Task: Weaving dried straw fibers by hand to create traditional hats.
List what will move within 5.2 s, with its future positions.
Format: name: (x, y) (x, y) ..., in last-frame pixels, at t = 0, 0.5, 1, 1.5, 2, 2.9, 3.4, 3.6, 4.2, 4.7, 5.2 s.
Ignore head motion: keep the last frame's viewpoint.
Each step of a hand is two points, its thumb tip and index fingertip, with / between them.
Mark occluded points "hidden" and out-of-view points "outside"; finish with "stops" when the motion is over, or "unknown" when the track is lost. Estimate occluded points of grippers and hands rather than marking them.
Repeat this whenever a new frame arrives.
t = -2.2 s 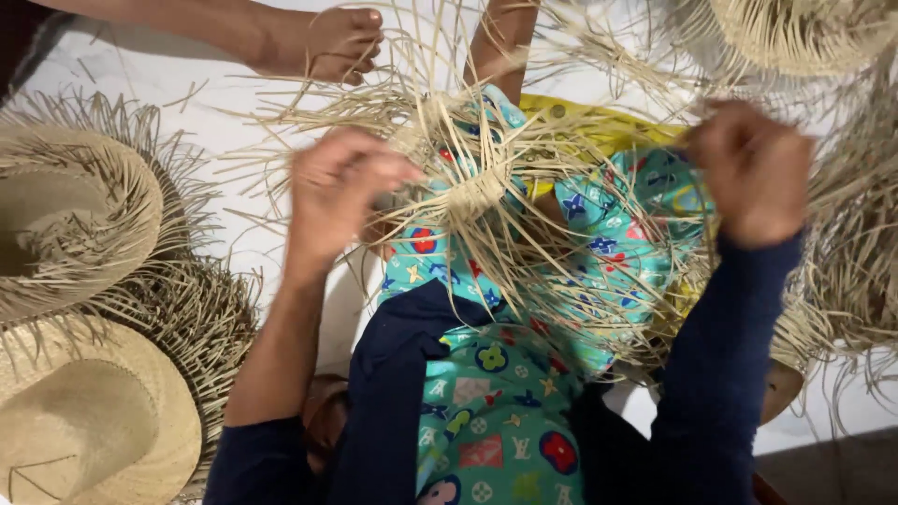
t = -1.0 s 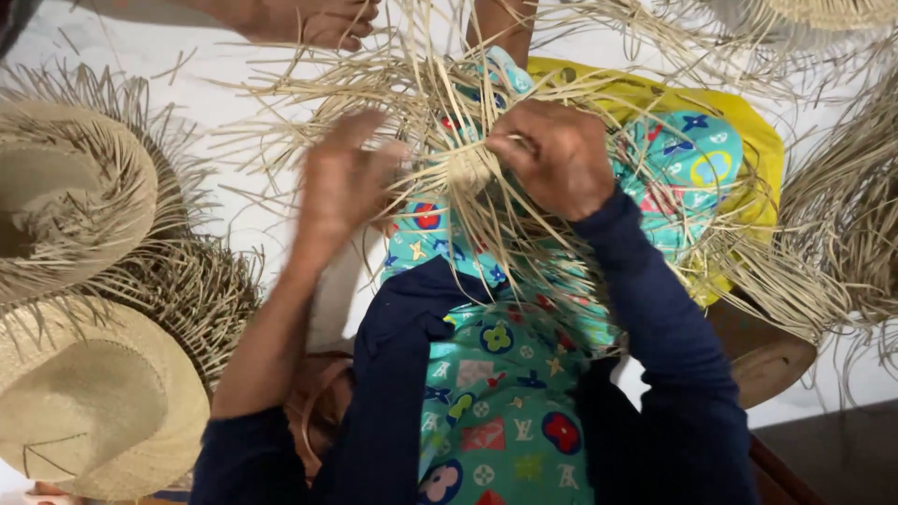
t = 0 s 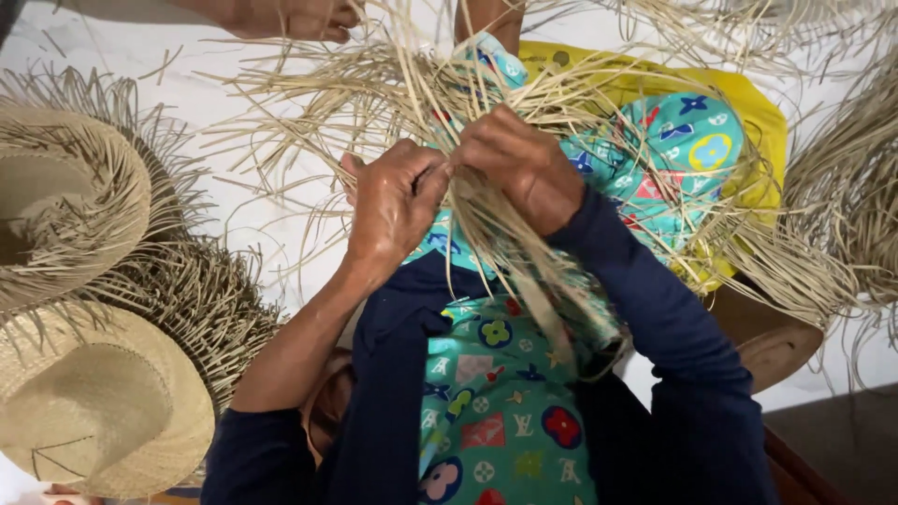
left hand: (444, 173)/(445, 182) (436, 181)/(445, 171) (446, 159)/(453, 159) (438, 171)/(436, 175) (455, 167)/(438, 182) (459, 167)/(444, 168) (463, 160)/(461, 167) (469, 158)/(462, 163) (459, 173)/(461, 154) (476, 176)/(461, 181) (481, 166)/(478, 166)
right hand: (459, 177)/(453, 164) (443, 173)/(445, 165) (458, 172)/(441, 168) (442, 162)/(444, 142) (458, 153)/(461, 147) (444, 141)/(452, 136) (476, 170)/(469, 149) (469, 166)/(467, 169) (472, 170)/(476, 157) (467, 161)/(472, 163) (486, 177)/(486, 138)

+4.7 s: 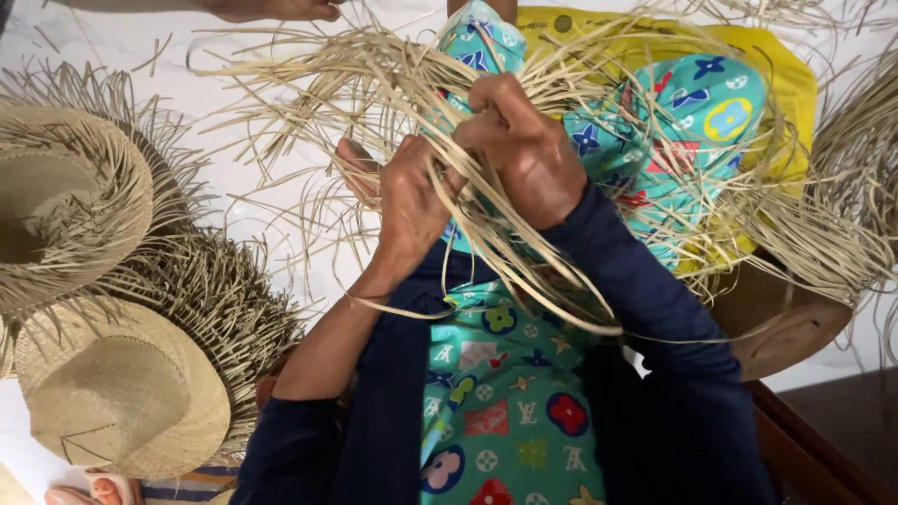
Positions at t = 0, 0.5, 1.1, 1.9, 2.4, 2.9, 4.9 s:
partly woven straw hat crown: (463, 150) (466, 148) (472, 147) (475, 166) (493, 174) hidden (483, 157)
left hand: (473, 164)/(457, 169) (477, 153)/(475, 154) (472, 149)/(469, 125) (446, 119)/(434, 111) unknown
right hand: (460, 149)/(465, 151) (482, 164)/(480, 124) (468, 153)/(487, 166) (485, 237)/(473, 230) (608, 306)/(571, 293) (705, 335)/(655, 319) (398, 47)/(364, 20)

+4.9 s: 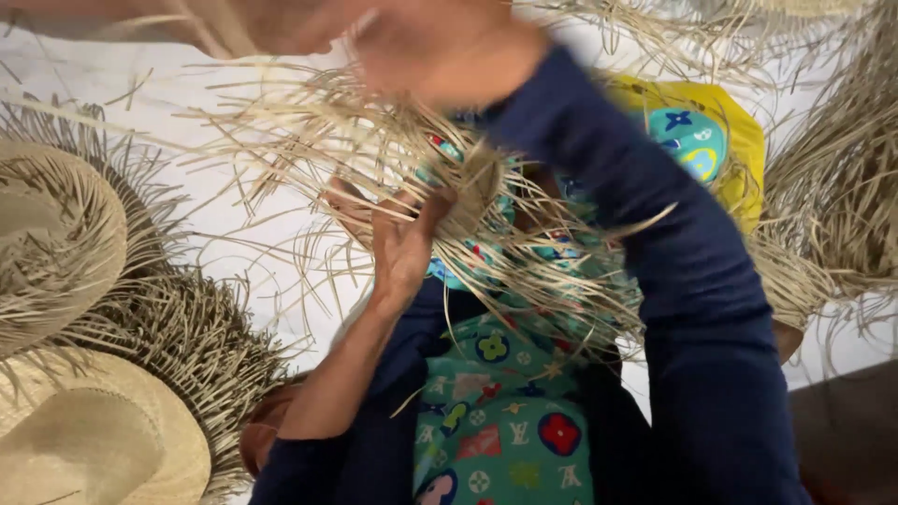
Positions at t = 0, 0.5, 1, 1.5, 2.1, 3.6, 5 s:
partly woven straw hat crown: (470, 189) (455, 218) (485, 192) stops
small bunch of straw strands: hidden hidden outside outside outside hidden (218, 12)
left hand: (443, 200)/(447, 186) (404, 182)/(412, 225) (344, 155)/(330, 126) (465, 111)/(473, 81) outside (265, 90)/(279, 68) (75, 68)/(92, 39)
right hand: (390, 89)/(359, 65) (575, 26)/outside outside outside outside outside outside

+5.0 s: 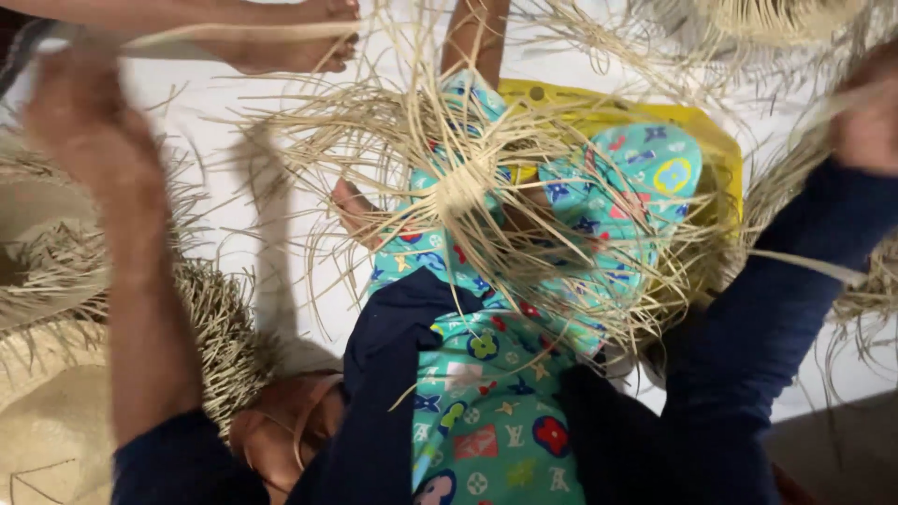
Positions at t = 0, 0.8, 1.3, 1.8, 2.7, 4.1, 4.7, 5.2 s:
small bunch of straw strands: (239, 31) (580, 49) (673, 102) hidden hidden hidden hidden hidden
left hand: (106, 72)/(124, 49) (468, 130)/(482, 114) unknown
right hand: outside (540, 77)/(537, 67) (820, 189)/(788, 201) (793, 146)/(786, 141) (569, 148)/(573, 155) (513, 137)/(497, 126) (547, 198)/(540, 142) (442, 180)/(438, 181)

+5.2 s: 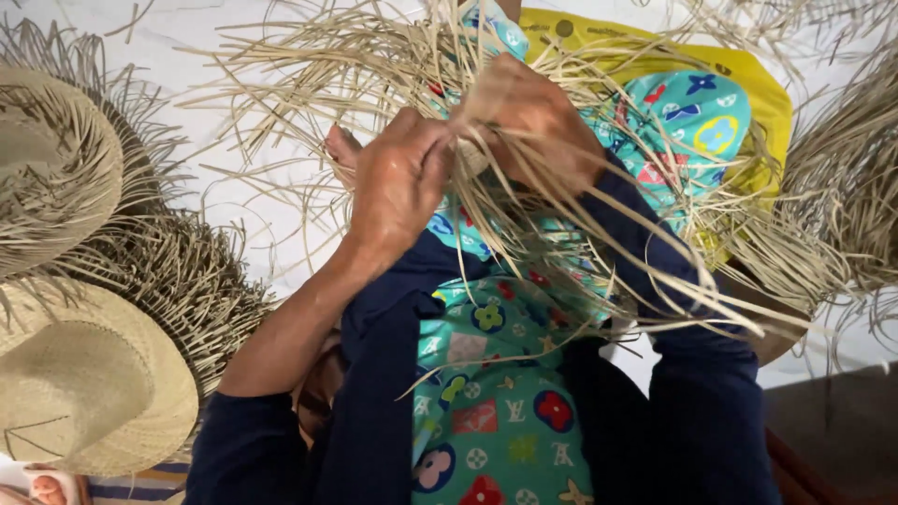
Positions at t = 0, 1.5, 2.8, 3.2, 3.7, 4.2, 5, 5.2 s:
left hand: (441, 151)/(459, 138) (448, 138)/(451, 150) (441, 142)/(451, 144) (462, 154)/(453, 152) (459, 146)/(466, 148) (461, 154)/(445, 159) outside (365, 55)/(382, 80)
right hand: (458, 134)/(453, 135) (466, 145)/(464, 134) (452, 150)/(465, 95) (456, 116)/(458, 112) (472, 159)/(475, 97) (545, 149)/(503, 102) (507, 306)/(505, 296) (517, 310)/(508, 303)

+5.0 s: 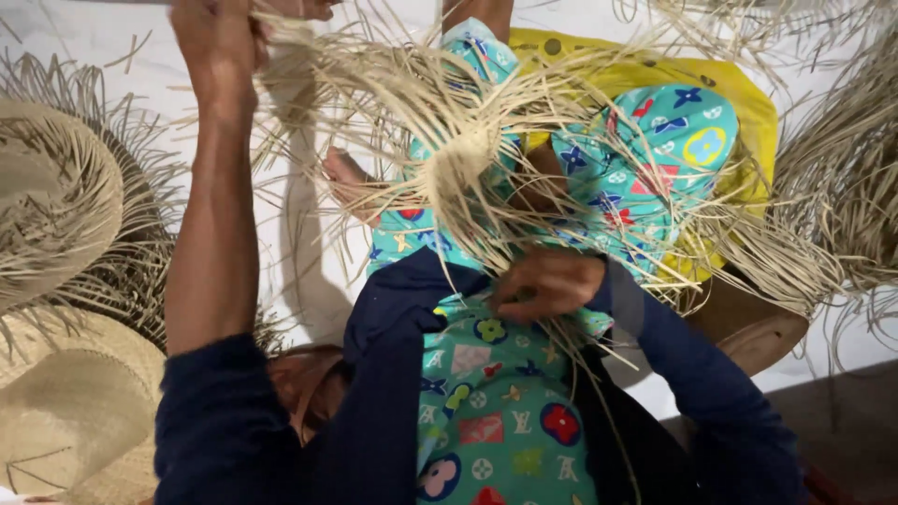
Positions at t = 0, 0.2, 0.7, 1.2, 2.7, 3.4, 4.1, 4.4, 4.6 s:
partly woven straw hat crown: (463, 161) (465, 145) (474, 151) (477, 171) (464, 168) (473, 172) (495, 154) stops
left hand: outside/(254, 15) (352, 73)/(370, 96) (448, 130)/(431, 181) (452, 161)/(418, 214) (434, 165)/(405, 215) (441, 166)/(415, 217) (381, 97)/(390, 82) outside outside
right hand: (501, 311)/(497, 300) (511, 315)/(503, 309) (566, 329)/(553, 324) unknown

